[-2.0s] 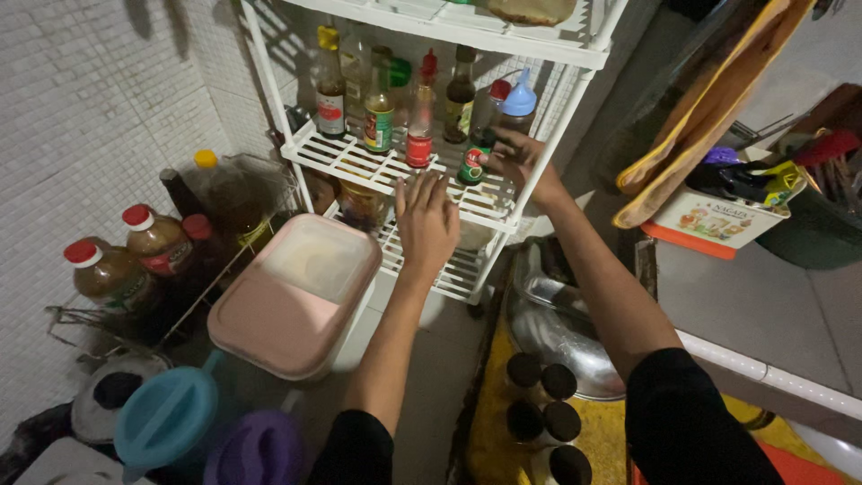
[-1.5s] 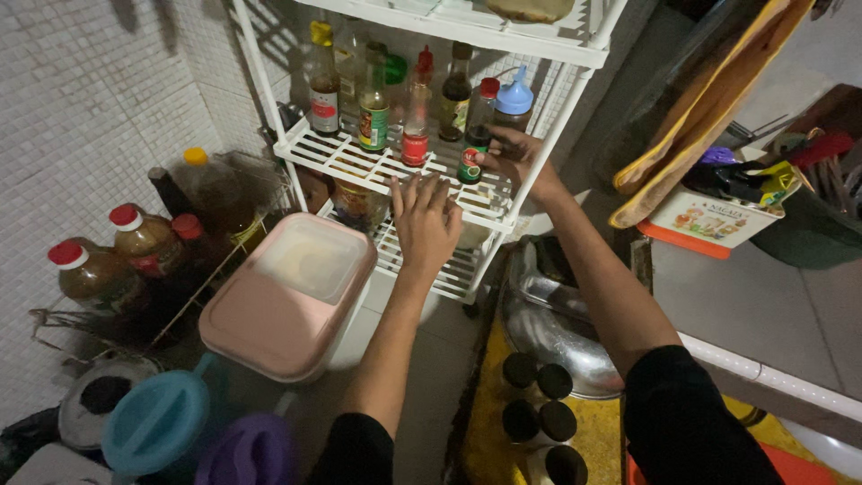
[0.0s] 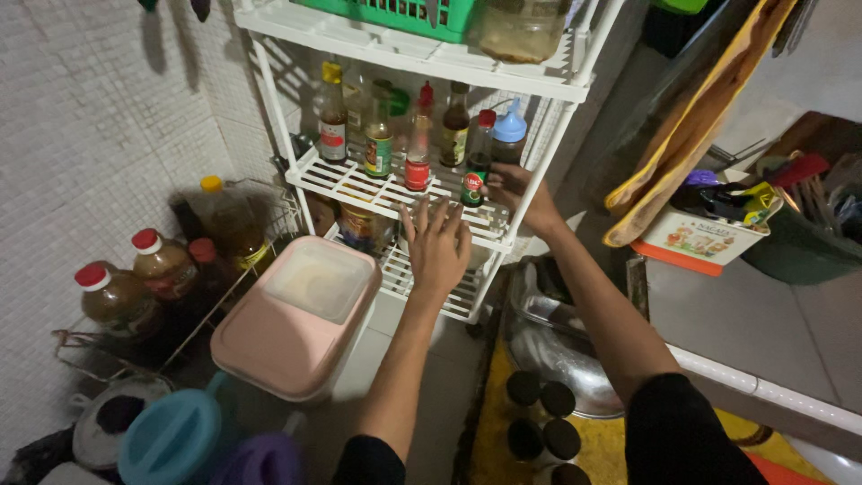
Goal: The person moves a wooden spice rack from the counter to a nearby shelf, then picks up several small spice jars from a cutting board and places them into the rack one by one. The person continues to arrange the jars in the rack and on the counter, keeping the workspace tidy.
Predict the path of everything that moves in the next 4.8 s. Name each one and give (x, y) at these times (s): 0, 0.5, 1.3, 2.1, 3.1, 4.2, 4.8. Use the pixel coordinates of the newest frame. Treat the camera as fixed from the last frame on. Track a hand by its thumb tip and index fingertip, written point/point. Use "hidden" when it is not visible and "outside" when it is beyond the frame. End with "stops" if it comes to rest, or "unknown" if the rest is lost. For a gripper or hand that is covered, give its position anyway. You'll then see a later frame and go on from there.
left hand: (463, 224)/(459, 208) (471, 258)/(458, 225) (517, 395)/(506, 352) outside outside outside outside
right hand: (489, 189)/(492, 166) (525, 212)/(524, 196) (562, 363)/(563, 319) outside outside outside/(597, 454) outside/(610, 466)

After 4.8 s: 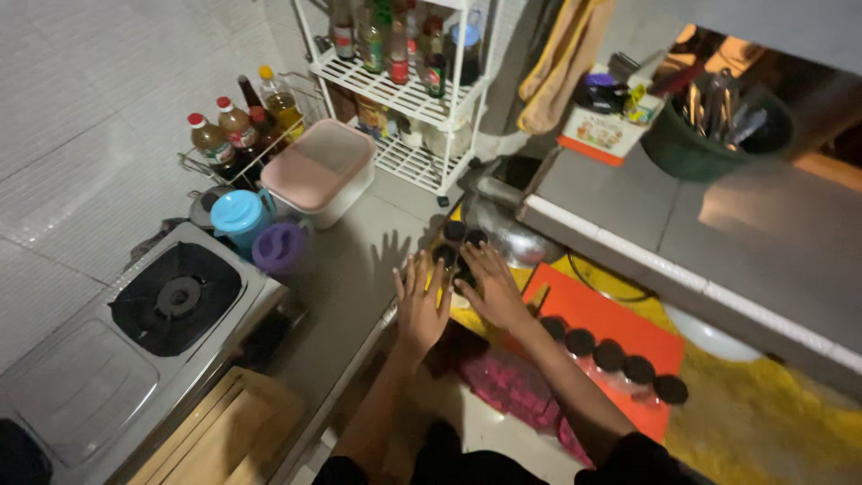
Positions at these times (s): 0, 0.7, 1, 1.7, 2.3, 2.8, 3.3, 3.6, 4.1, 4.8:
left hand: (449, 289)/(438, 259) (465, 369)/(459, 334) (485, 404)/(481, 366) (567, 480)/(570, 436) outside/(639, 480) outside outside outside outside outside
right hand: (458, 284)/(463, 247) (477, 366)/(488, 326) (499, 401)/(515, 361) outside/(622, 448) outside outside outside outside outside outside

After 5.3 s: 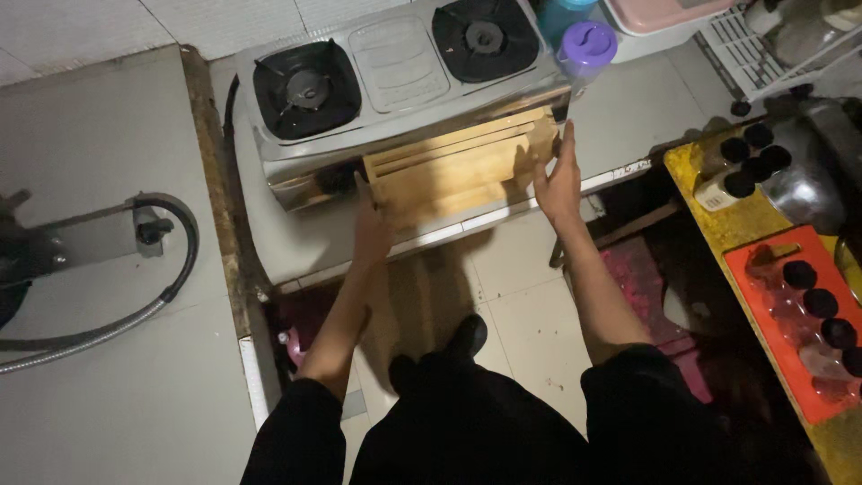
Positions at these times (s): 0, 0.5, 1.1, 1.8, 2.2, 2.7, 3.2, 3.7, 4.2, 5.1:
wooden spice rack: (461, 170) (481, 162) (556, 148) (688, 91) (718, 80) (759, 51) outside outside outside (714, 10)
left hand: (389, 198)/(355, 176) (409, 191)/(383, 167) (472, 140)/(459, 108) (596, 21)/outside outside outside outside outside outside outside
right hand: (540, 161)/(574, 122) (574, 143)/(579, 119) (666, 146)/(676, 126) (845, 118)/outside outside outside outside outside outside outside

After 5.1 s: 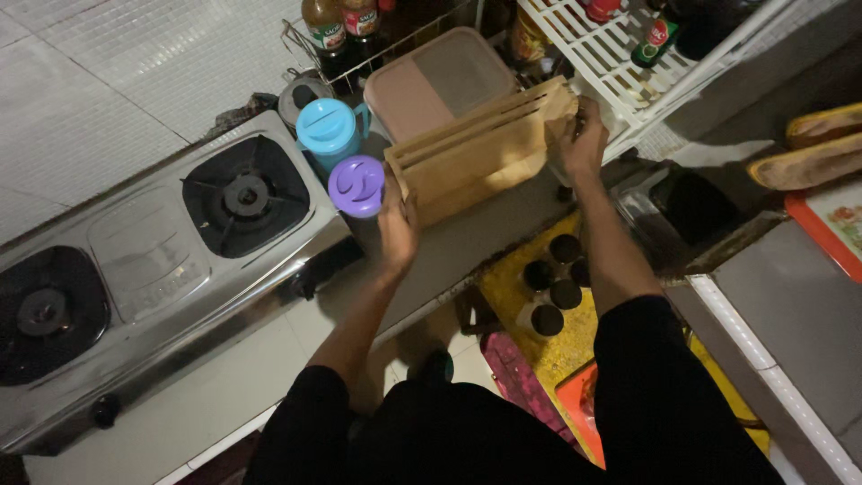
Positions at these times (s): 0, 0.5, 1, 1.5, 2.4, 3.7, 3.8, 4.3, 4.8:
left hand: (411, 189)/(384, 160) (407, 194)/(385, 166) (410, 195)/(379, 167) (415, 245)/(392, 209) (428, 387)/(420, 343) outside outside outside outside
right hand: (573, 116)/(579, 96) (568, 100)/(566, 82) (551, 109)/(571, 85) (516, 181)/(527, 152) (475, 373)/(502, 342) outside outside outside outside

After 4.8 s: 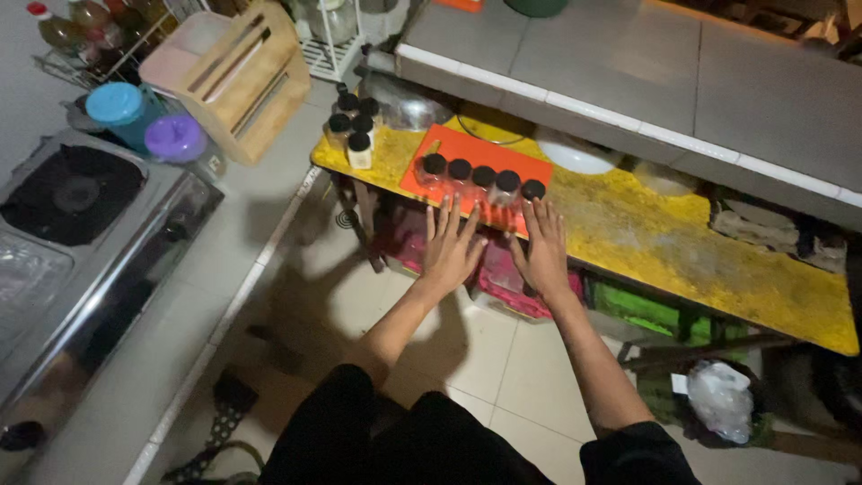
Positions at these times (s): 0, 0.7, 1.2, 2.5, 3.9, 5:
clear spice jar with black lid: (431, 170) (431, 170) (431, 170) (431, 170) (441, 169) (425, 201)
left hand: (484, 242)/(476, 204) (518, 293)/(509, 255) (487, 272)/(480, 235) (447, 205)/(437, 171) (438, 176)/(411, 135) (418, 218)/(393, 186)
right hand: (509, 236)/(528, 200) (546, 279)/(563, 246) (520, 264)/(536, 233) (458, 193)/(463, 161) (442, 161)/(448, 136) (427, 212)/(436, 179)

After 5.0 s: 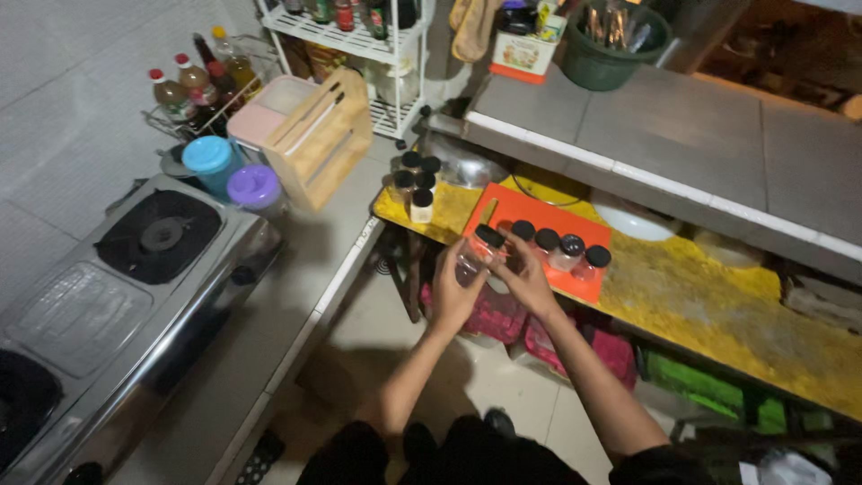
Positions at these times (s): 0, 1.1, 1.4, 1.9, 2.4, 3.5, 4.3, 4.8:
clear spice jar with black lid: (478, 252) (470, 324) (456, 333) (427, 311) (381, 278) (361, 222) (350, 176) (337, 172)
left hand: (486, 270)/(464, 239) (483, 333)/(463, 326) (470, 353)/(452, 342) (433, 331)/(417, 317) (376, 296)/(365, 286) (359, 244)/(347, 224) (350, 195)/(339, 177) (341, 189)/(334, 172)
right hand: (492, 265)/(499, 233) (493, 323)/(486, 303) (479, 338)/(473, 320) (447, 309)/(443, 295) (399, 283)/(396, 270) (378, 233)/(375, 214) (364, 178)/(363, 169) (351, 166)/(345, 161)

